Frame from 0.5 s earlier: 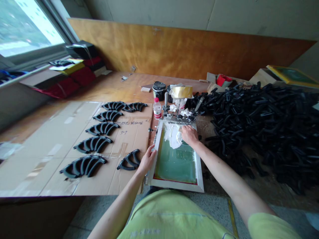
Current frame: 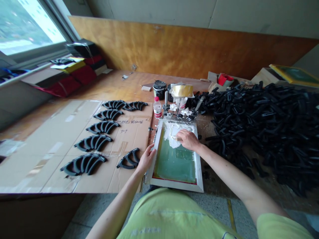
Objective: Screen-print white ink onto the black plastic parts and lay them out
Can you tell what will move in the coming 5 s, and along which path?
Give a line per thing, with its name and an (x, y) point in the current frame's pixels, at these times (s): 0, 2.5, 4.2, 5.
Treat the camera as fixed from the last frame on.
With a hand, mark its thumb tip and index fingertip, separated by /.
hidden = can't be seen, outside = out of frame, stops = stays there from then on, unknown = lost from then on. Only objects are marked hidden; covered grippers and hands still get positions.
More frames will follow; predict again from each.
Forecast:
screen-printing frame with green mesh: (175, 154) (179, 148) (186, 123) (182, 124)
curved black plastic part: hidden hidden (180, 142) (121, 181)
left hand: (156, 149)/(155, 145) (149, 133)/(156, 134) (148, 118)/(155, 116) (119, 182)/(127, 181)
right hand: (181, 140)/(178, 141) (199, 137)/(194, 137) (192, 135)/(192, 131) (206, 133)/(208, 132)

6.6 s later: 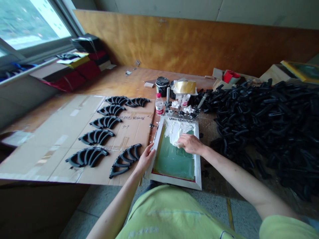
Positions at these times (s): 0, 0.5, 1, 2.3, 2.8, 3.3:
screen-printing frame with green mesh: (175, 152) (176, 153) (188, 120) (191, 123) stops
small ink-covered squeegee: (177, 143) (177, 127) hidden hidden hidden hidden
curved black plastic part: hidden hidden (182, 141) hidden hidden (163, 154)
left hand: (155, 150)/(154, 144) (155, 149)/(154, 142) (148, 113)/(156, 114) unknown
right hand: (181, 143)/(178, 144) (178, 130)/(175, 124) unknown

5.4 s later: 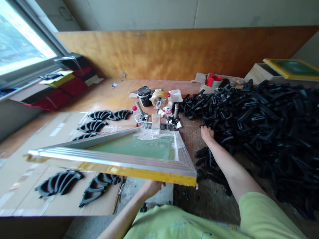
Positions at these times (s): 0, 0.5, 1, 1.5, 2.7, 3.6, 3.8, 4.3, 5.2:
screen-printing frame with green mesh: (142, 147) (142, 147) (142, 147) (142, 147) (135, 177) (138, 174) (139, 174) (140, 174) (150, 138)
left hand: (164, 179)/(165, 183) (148, 180)/(152, 178) (133, 184)/(138, 183) (124, 170)/(129, 168) (105, 162)/(117, 160) (124, 168)/(129, 160) (124, 168)/(129, 160) (124, 168)/(128, 161) (96, 139)/(110, 133)
right hand: (204, 130)/(202, 129) (199, 138)/(198, 134) (199, 134)/(199, 132) (175, 152)/(172, 147) (177, 143)/(175, 136) (149, 148)/(148, 147) (151, 147)/(150, 146) (151, 155)/(149, 157) (173, 143)/(173, 142)

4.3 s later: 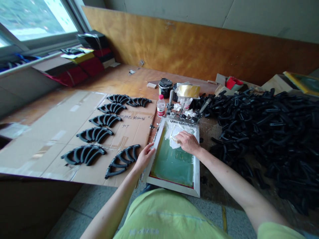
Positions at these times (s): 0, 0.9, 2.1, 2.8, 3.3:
screen-printing frame with green mesh: (175, 155) (193, 125) (176, 122) stops
curved black plastic part: hidden (180, 142) (115, 182) (107, 167) (107, 163)
nested bunch of black plastic parts: (124, 158) (124, 158) (121, 161) (118, 155) (117, 153)
left hand: (155, 149)/(155, 144) (153, 116)/(156, 114) (108, 181)/(118, 182) (104, 167)/(108, 171) (122, 156)/(118, 157)
right hand: (180, 141)/(178, 143) (197, 134)/(197, 134) (130, 159)/(132, 155) (131, 158)/(131, 153) (129, 158)/(129, 153)

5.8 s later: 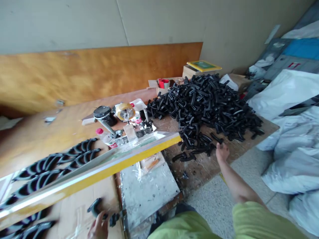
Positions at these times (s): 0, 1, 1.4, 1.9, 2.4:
screen-printing frame with green mesh: (115, 161) (115, 161) (115, 161) (115, 161) (134, 179)
curved black plastic part: (95, 208) (100, 203) (100, 196) (94, 198) hidden
curved black plastic part: (217, 139) (196, 141) (173, 151) (145, 162) hidden
left hand: (107, 221)/(110, 213) (108, 214)/(109, 207) (107, 207)/(109, 201) (98, 196)/(94, 188) (83, 193)/(102, 180)
right hand: (217, 143)/(220, 143) (194, 144)/(195, 145) (171, 152)/(173, 151) (148, 163)/(143, 164) unknown

